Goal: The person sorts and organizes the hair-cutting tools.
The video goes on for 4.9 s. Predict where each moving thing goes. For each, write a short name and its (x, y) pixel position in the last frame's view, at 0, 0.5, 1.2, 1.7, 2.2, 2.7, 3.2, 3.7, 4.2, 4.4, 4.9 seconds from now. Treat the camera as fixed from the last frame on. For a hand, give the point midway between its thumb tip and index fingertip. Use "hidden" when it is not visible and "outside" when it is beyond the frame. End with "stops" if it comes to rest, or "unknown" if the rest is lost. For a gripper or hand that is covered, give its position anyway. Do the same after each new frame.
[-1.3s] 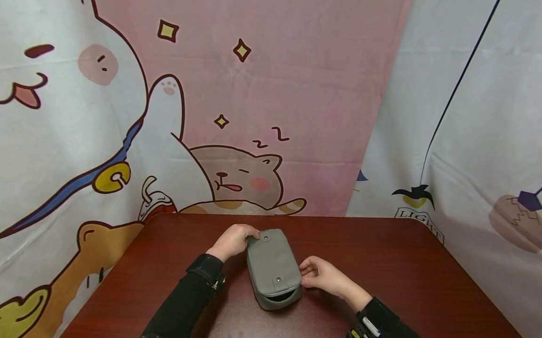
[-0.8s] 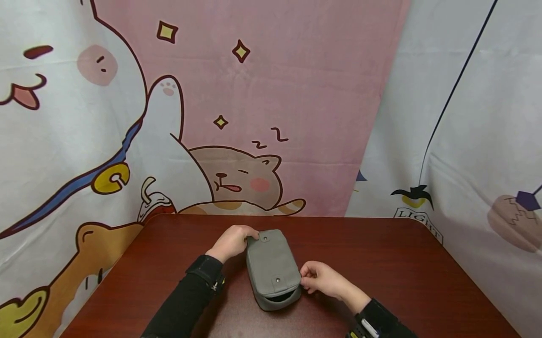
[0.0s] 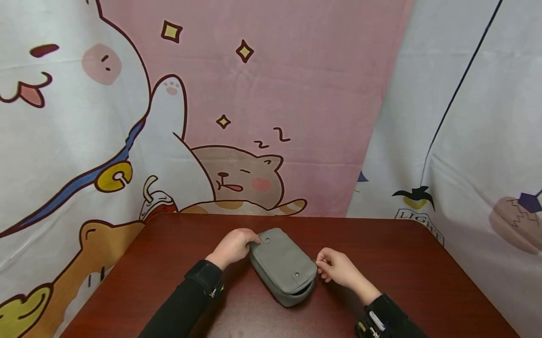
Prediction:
left hand: (257, 244) (257, 251) (253, 262) (253, 267) (272, 261) (280, 261) stops
right hand: (320, 265) (323, 255) (318, 248) (316, 246) (315, 246) (315, 247) (317, 249) (324, 253) (330, 259) (331, 262) (332, 268)

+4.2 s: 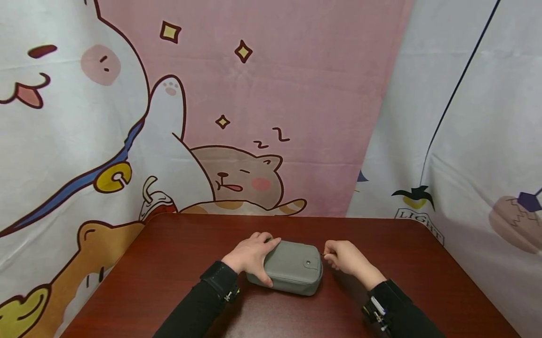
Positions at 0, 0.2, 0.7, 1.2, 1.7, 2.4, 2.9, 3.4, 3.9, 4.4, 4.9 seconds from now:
right hand: (330, 259) (331, 262) (332, 268) (332, 279) (331, 287) (326, 293) (322, 290) (319, 286) (313, 282) (303, 283) (293, 287)

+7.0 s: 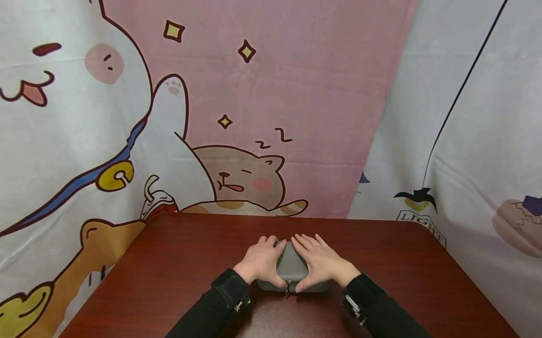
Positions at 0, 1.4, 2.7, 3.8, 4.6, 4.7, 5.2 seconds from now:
left hand: (289, 264) (285, 260) (275, 274) (282, 273) (282, 275) (281, 274) (277, 272)
right hand: (296, 265) (295, 260) (298, 253) (298, 253) unknown

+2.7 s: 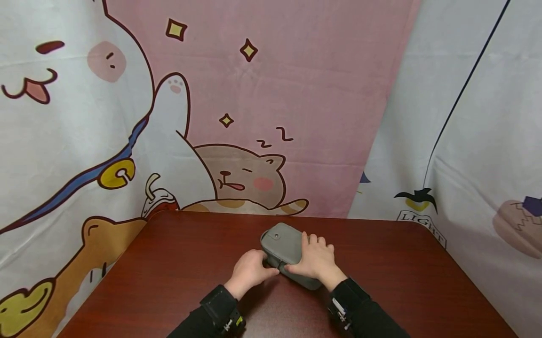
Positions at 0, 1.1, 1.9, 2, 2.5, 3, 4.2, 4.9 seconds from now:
left hand: (275, 273) (282, 272) (282, 273) (281, 273) (278, 270) (277, 267) (269, 262) (256, 250)

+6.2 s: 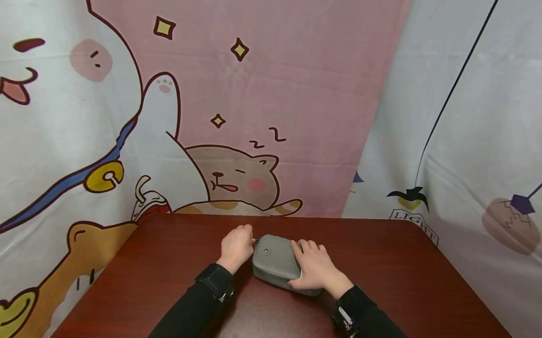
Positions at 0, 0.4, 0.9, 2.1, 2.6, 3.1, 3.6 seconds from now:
gray zippered pouch: (289, 265) (289, 269) (290, 272) (288, 268) (285, 259) (282, 252) (280, 250)
left hand: (254, 242) (255, 244) (262, 244) (258, 242) (251, 245) (247, 249) (244, 253)
right hand: (292, 263) (293, 268) (294, 273) (291, 266) (288, 258) (284, 251) (284, 251)

